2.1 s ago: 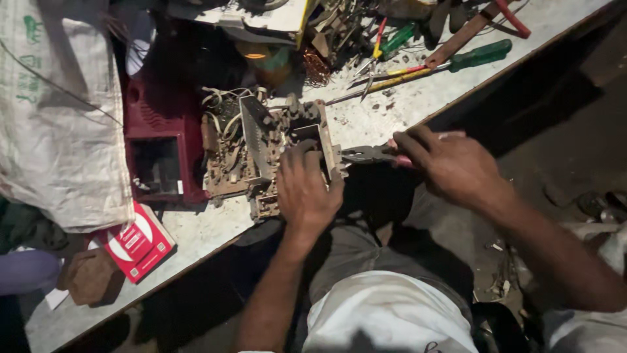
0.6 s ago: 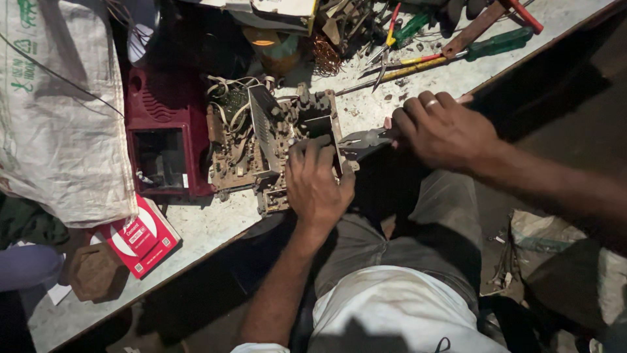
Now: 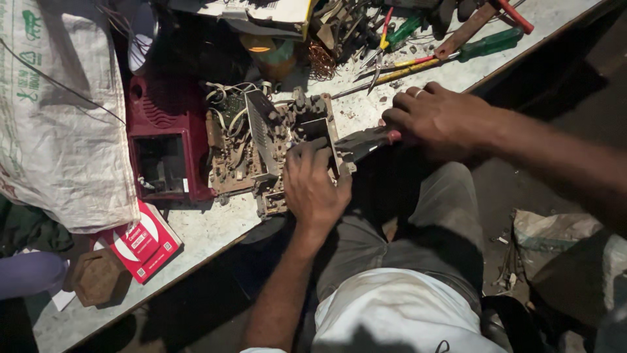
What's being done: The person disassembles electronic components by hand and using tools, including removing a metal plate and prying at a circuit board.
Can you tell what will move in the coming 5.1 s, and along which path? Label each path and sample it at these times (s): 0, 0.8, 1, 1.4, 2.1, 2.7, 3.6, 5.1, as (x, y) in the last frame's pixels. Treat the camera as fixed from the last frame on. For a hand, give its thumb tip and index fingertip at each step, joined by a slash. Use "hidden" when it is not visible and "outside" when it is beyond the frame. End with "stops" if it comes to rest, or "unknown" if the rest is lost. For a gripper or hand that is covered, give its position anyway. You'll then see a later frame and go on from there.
pink-handled pliers: (390, 135) (395, 135) (402, 116) (403, 137) (394, 142) (391, 140) (396, 134) (389, 69)
left hand: (343, 165)/(329, 151) (347, 171)/(329, 151) (343, 165)/(327, 144) (322, 163)/(327, 144) (328, 157)/(324, 146) (327, 156)/(324, 146) (328, 152)/(322, 138) (330, 152)/(326, 143)
right hand: (416, 144)/(387, 118) (407, 145)/(391, 114) (428, 147)/(402, 111) (426, 153)/(394, 130) (424, 151)/(386, 126) (413, 143)/(379, 123) (412, 133)/(392, 107) (354, 141)/(351, 126)

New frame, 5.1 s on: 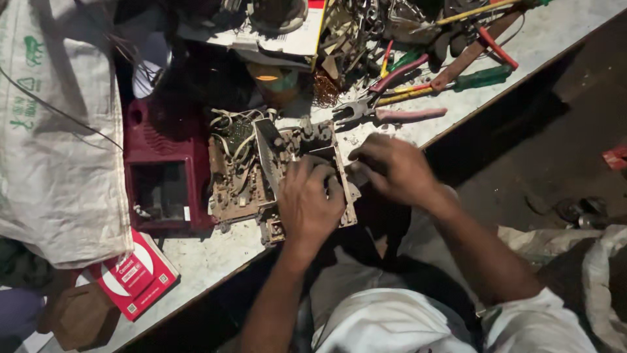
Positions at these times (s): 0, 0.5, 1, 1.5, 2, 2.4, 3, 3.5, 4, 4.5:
left hand: (334, 180)/(329, 171) (349, 186)/(340, 178) (353, 190)/(338, 177) (352, 191)/(339, 178) (353, 187)/(342, 174) (353, 187)/(340, 174) (356, 187)/(344, 176) (355, 186)/(342, 174) (356, 188)/(344, 172) (351, 191)/(339, 177)
right hand: (357, 169)/(354, 155) (350, 175)/(352, 168) (349, 174)/(352, 168) (353, 180)/(351, 167) (349, 173)/(352, 166) (355, 177)/(355, 164) (353, 169)/(359, 163) (361, 181)/(356, 162) (354, 174)/(357, 165) (350, 175)/(353, 169)

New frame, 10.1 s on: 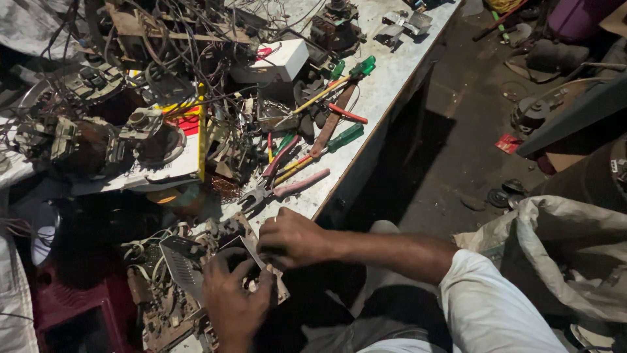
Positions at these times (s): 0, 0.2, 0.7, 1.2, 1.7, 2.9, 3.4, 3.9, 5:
left hand: (269, 268)/(253, 259) (269, 269)/(251, 260) (268, 271)/(252, 261) (271, 272)/(257, 262) (272, 271)/(255, 263) (255, 269)/(250, 263) stops

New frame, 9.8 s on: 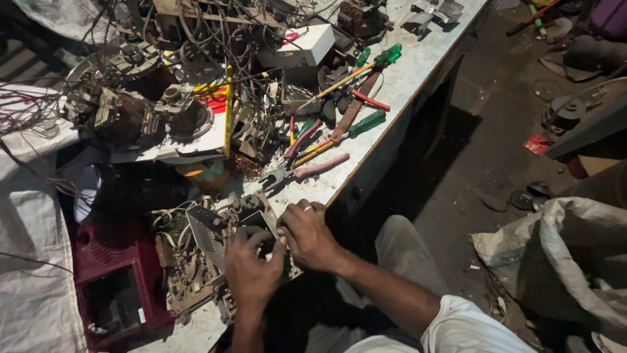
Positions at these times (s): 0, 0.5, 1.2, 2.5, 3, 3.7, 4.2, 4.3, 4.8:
pink-handled pliers: (298, 164) (298, 164) (298, 164) (298, 164) (296, 167) (402, 173) (343, 231) (340, 231) (317, 221)
left hand: (281, 242)/(270, 237) (282, 245)/(270, 240) (280, 247)/(268, 243) (285, 253)/(273, 247) (293, 256)/(270, 244) (290, 252)/(271, 242) stops
right hand: (281, 230)/(282, 224) (281, 233)/(281, 227) (290, 248)/(278, 226) (304, 238)/(287, 227) (317, 179)/(310, 164) (399, 190)/(401, 181) (367, 257)/(342, 242) (362, 243)/(343, 232) (345, 222)/(329, 222)

